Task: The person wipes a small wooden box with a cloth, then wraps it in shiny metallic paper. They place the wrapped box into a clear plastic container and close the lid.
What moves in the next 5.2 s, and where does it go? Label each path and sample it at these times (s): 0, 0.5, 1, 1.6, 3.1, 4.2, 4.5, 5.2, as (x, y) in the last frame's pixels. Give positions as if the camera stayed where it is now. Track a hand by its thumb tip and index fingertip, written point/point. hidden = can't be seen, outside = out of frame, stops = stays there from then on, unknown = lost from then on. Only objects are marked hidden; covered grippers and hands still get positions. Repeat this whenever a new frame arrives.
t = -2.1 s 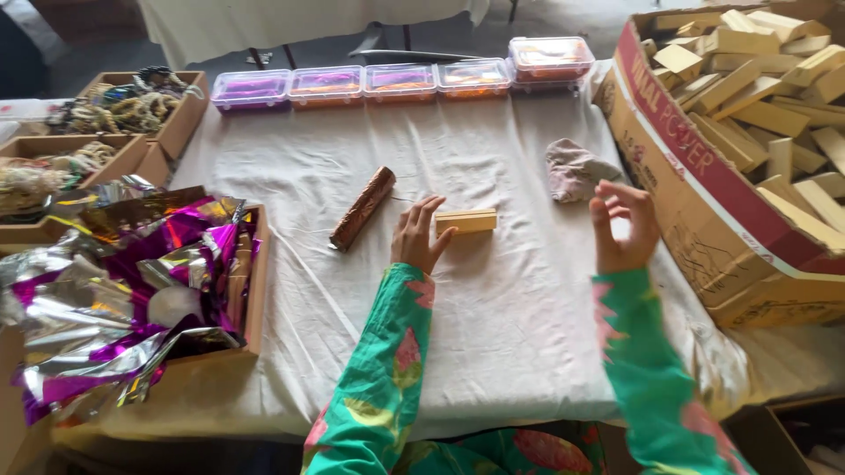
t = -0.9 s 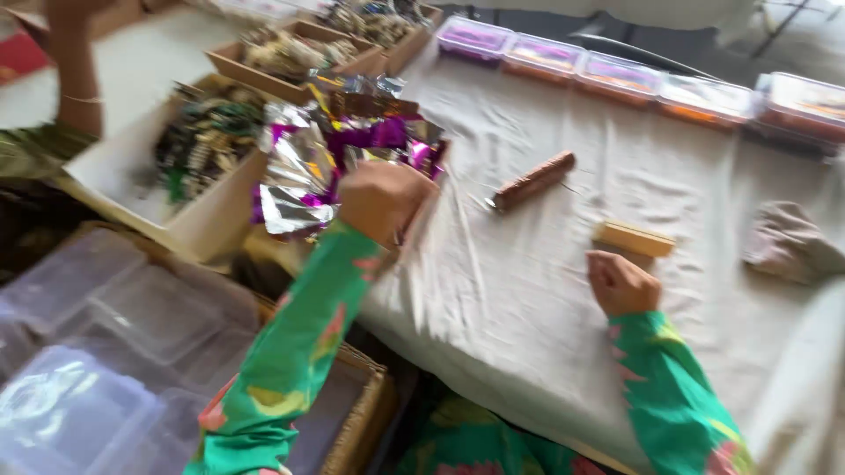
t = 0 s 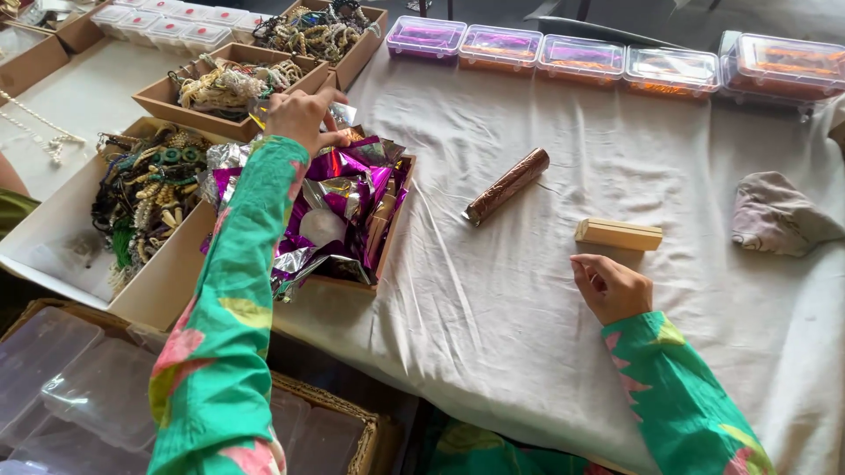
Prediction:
copper and silver foil sheet: hidden hidden (340, 123) (310, 120) (537, 92) (651, 199) (684, 174) (606, 201)
left hand: (347, 137)/(342, 104) (325, 141)/(319, 132) (342, 143)/(330, 134) (363, 233)/(329, 205) (342, 225)/(305, 196) (564, 199)/(535, 179) (575, 206)/(577, 184) (535, 178)/(528, 168)
right hand: (575, 264)/(577, 259) (576, 267)/(578, 261) (418, 179)/(418, 158) (341, 143)/(341, 127) (663, 78)/(672, 79) (763, 221)/(751, 199) (762, 223)/(750, 202) (716, 219)/(699, 207)

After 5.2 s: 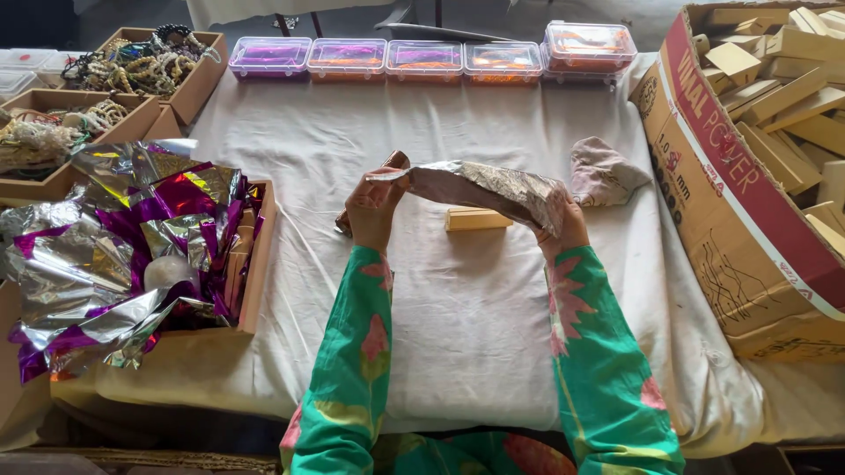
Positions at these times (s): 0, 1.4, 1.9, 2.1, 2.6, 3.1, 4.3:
bundle of small wooden blocks: (478, 219) (520, 193) (558, 162) (498, 199) (506, 192) (502, 203) (516, 209)
copper and silver foil sheet: (475, 189) (416, 176) (487, 176) (522, 164) (540, 182) (520, 182) (519, 171)
left hand: (404, 180)/(396, 171) (476, 231)/(494, 207) (497, 262)/(497, 229) (501, 269)/(502, 238) (475, 237)/(474, 222) (446, 201)/(437, 208) (489, 233)/(479, 198)
right hand: (563, 187)/(548, 180) (525, 210)/(534, 185) (572, 187)/(558, 170) (521, 217)/(507, 197) (523, 208)/(520, 193) (518, 217)/(516, 198) (536, 221)/(525, 206)

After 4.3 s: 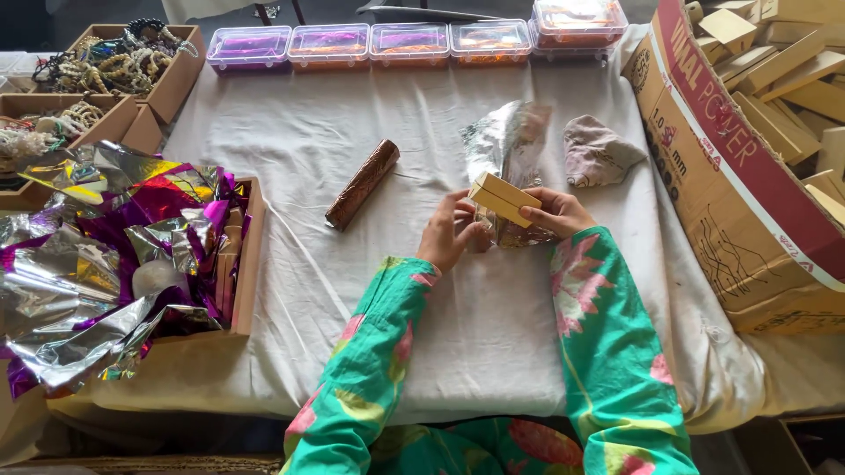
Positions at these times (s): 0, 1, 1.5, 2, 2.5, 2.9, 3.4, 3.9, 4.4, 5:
bundle of small wooden blocks: (504, 201) (497, 223) (494, 226) (496, 218) (494, 217) (493, 216) (494, 215) (494, 214) hidden hidden
copper and silver foil sheet: (507, 161) (485, 178) (482, 180) (482, 180) (482, 180) (481, 179) (481, 178) (476, 179) (481, 190) (481, 189)
left hand: (479, 225)/(468, 190) (466, 246)/(444, 186) (475, 235)/(475, 209) (470, 229)/(468, 190) (468, 236)/(467, 197) (469, 236)/(466, 201) (475, 236)/(472, 221) (469, 225)/(461, 218) (464, 221)/(457, 203) (483, 247)/(478, 223)
right hand: (526, 211)/(514, 196) (515, 231)/(508, 204) (515, 234)/(509, 205) (513, 225)/(510, 198) (512, 227)/(512, 194) (513, 223)/(513, 194) (514, 219)/(515, 194) (509, 237)/(509, 197) (508, 222)/(511, 208) (508, 219)/(511, 214)

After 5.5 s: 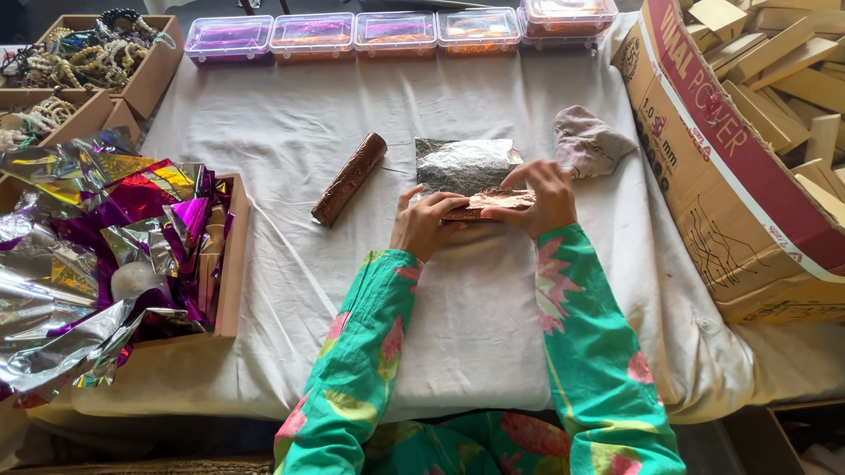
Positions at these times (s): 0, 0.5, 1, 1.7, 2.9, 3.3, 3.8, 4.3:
copper and silver foil sheet: (471, 182) (466, 188) (465, 187) (468, 200) (473, 198) (472, 200) (483, 204) (479, 217)
left hand: (464, 225)/(466, 201) (464, 228)/(456, 181) (461, 222)/(452, 203) (457, 235)/(454, 203) (439, 200)/(428, 179) (441, 190)/(433, 189) (457, 211)/(448, 183) (461, 211)/(459, 200)
right hand: (485, 207)/(512, 181) (489, 222)/(488, 196) (489, 222)/(486, 196) (484, 215)/(489, 177) (485, 232)/(481, 198) (487, 231)/(489, 198) (501, 213)/(512, 173) (505, 208)/(499, 188)

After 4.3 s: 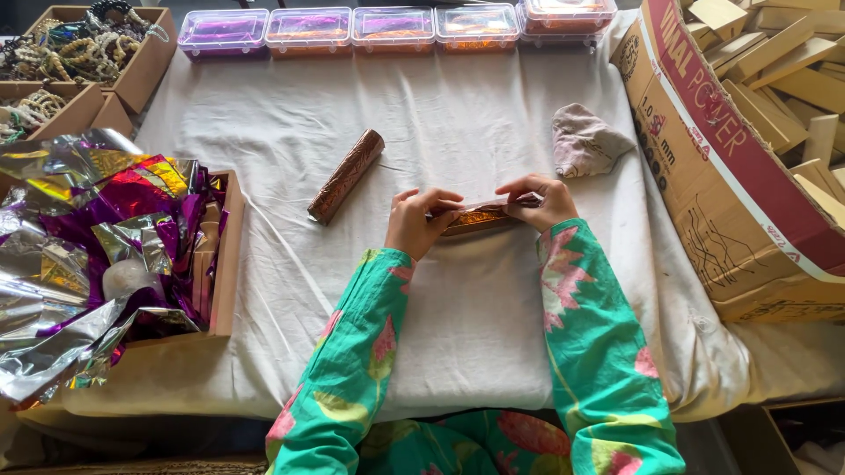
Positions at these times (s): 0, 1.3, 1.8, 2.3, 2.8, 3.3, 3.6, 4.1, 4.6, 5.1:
copper and silver foil sheet: (478, 216) (474, 215) (482, 211) (482, 212) (485, 198) (414, 158) (404, 161) (414, 146) (407, 179) (394, 182)
left hand: (460, 210)/(458, 199) (458, 210)/(456, 203) (466, 228)/(473, 194) (464, 230)/(471, 199) (460, 217)/(460, 187) (397, 174)/(414, 169) (388, 171)/(414, 168) (410, 175)/(390, 152) (408, 198)/(388, 194) (389, 203)/(368, 194)
right hand: (504, 207)/(498, 187) (495, 211)/(492, 196) (496, 205)/(494, 194) (497, 200)/(498, 191) (529, 166)/(539, 148) (490, 179)/(500, 163) (438, 221)/(457, 199) (457, 205)/(464, 211) stops

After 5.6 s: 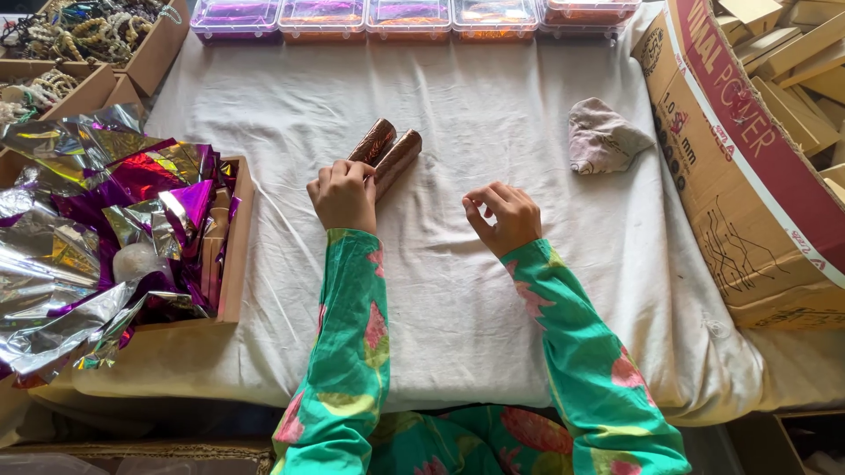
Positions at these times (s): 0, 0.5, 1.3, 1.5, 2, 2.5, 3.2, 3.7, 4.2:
copper and silver foil sheet: (391, 165) (392, 162) (375, 187) stops
pale patterned cloth: (607, 137) (607, 137) (497, 207) (493, 208) (483, 198) (473, 192) (488, 188) (491, 211) (464, 211)
left hand: (374, 177)/(369, 172) (392, 167)/(377, 148) (490, 211)/(465, 161) (470, 199)/(466, 177) (436, 181)/(443, 178) (412, 168)/(424, 163) (437, 194)/(439, 181) (418, 170)/(435, 153) (465, 205)/(449, 154)
right hand: (466, 200)/(471, 203) (468, 197)/(473, 200) (522, 185)/(526, 173) (527, 179)/(526, 152) (526, 193)/(522, 158) (535, 218)/(512, 191) (529, 204)/(533, 169) (529, 195)/(528, 195) (506, 185)/(476, 169)

